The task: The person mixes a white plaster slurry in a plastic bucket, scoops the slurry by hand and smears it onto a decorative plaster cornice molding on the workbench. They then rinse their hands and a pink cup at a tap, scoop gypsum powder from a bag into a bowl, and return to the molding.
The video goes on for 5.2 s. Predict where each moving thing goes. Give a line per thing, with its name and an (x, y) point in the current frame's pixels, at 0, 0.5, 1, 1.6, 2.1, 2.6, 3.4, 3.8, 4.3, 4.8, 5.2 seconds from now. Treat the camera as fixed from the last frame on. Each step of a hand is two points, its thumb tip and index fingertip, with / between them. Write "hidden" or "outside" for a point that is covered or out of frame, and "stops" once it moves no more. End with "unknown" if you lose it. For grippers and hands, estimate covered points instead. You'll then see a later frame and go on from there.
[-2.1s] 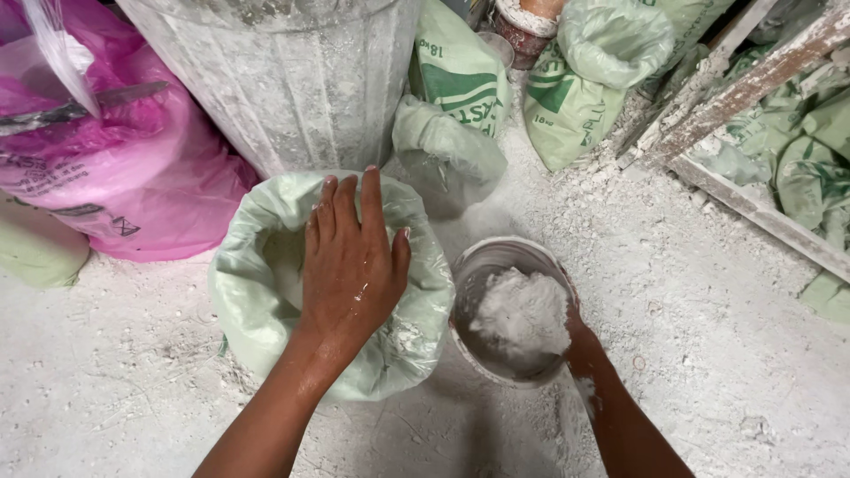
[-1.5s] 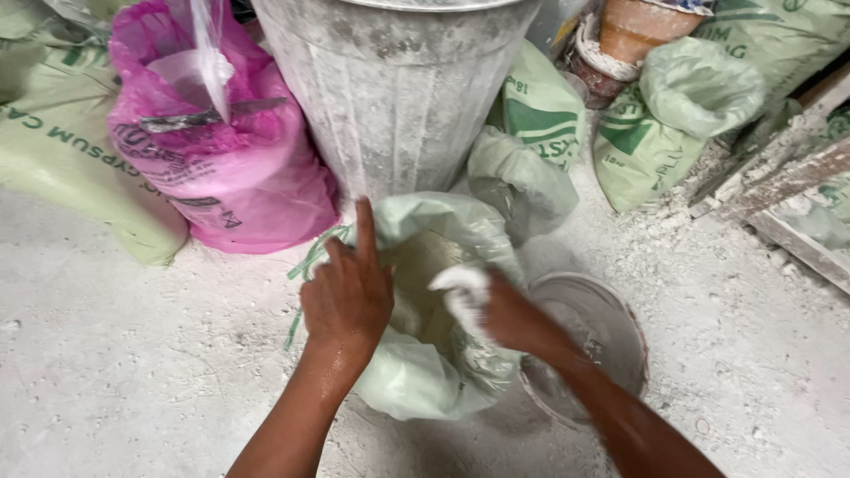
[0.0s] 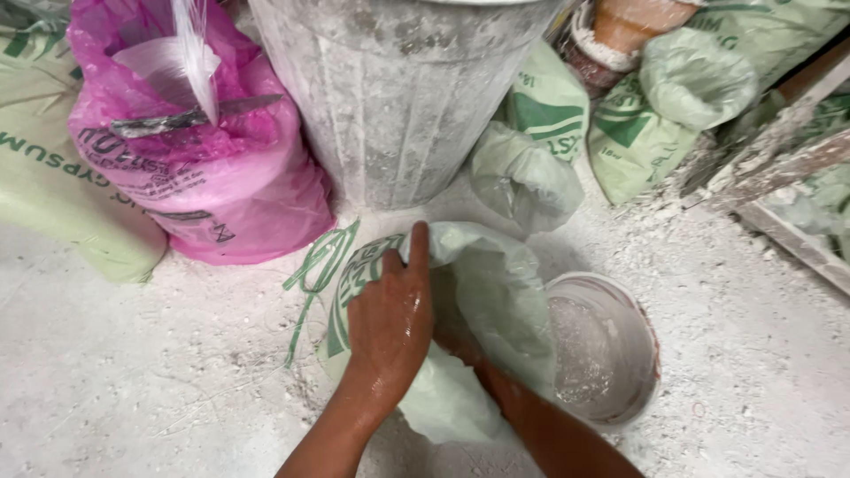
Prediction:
open light green gypsum bag: (441, 329) (447, 327) (444, 324) (436, 324) (437, 324) (441, 323) (426, 320) (432, 328) (441, 324) (441, 322) (433, 319)
left hand: (409, 286)/(413, 226) (456, 267)/(433, 213) (508, 287)/(490, 249) (398, 269)/(376, 216) (398, 264)/(400, 229) (457, 258)/(435, 212) (405, 261)/(382, 213) (400, 277)/(409, 221) (459, 258)/(442, 209) (532, 306)/(525, 263) (430, 271)/(398, 213)
right hand: (425, 334)/(431, 320) (449, 333)/(448, 318) (578, 342)/(576, 332) (461, 321)/(457, 308) (404, 354)/(402, 341) (553, 342)/(545, 331) (458, 317)/(451, 305) (398, 320)/(397, 309) (425, 338)/(419, 327) (576, 335)/(569, 327) (541, 293)/(535, 281)

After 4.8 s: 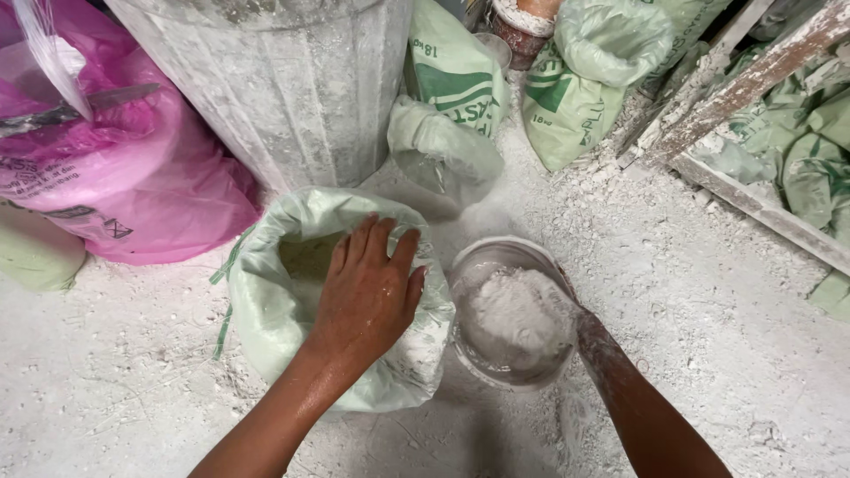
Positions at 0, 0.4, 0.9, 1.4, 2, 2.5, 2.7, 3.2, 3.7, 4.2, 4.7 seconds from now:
open light green gypsum bag: (341, 299) (342, 298) (341, 304) (329, 299) (344, 299) (343, 297) (345, 295) (323, 281) stops
left hand: (420, 273)/(410, 230) (316, 247)/(274, 192) (284, 260)/(277, 194) (382, 300)/(385, 257) (368, 269)/(355, 242) (358, 300)/(345, 273) (383, 339)/(381, 311) (449, 382)/(445, 331) (637, 425)/(581, 350) outside outside
right hand: (517, 305)/(513, 299) (472, 266)/(468, 255) (349, 291)/(349, 283) (470, 309)/(462, 301) (506, 260)/(501, 248) (333, 321)/(338, 311) (370, 312)/(373, 304) (505, 306)/(505, 301) (750, 256)/(730, 276) outside outside

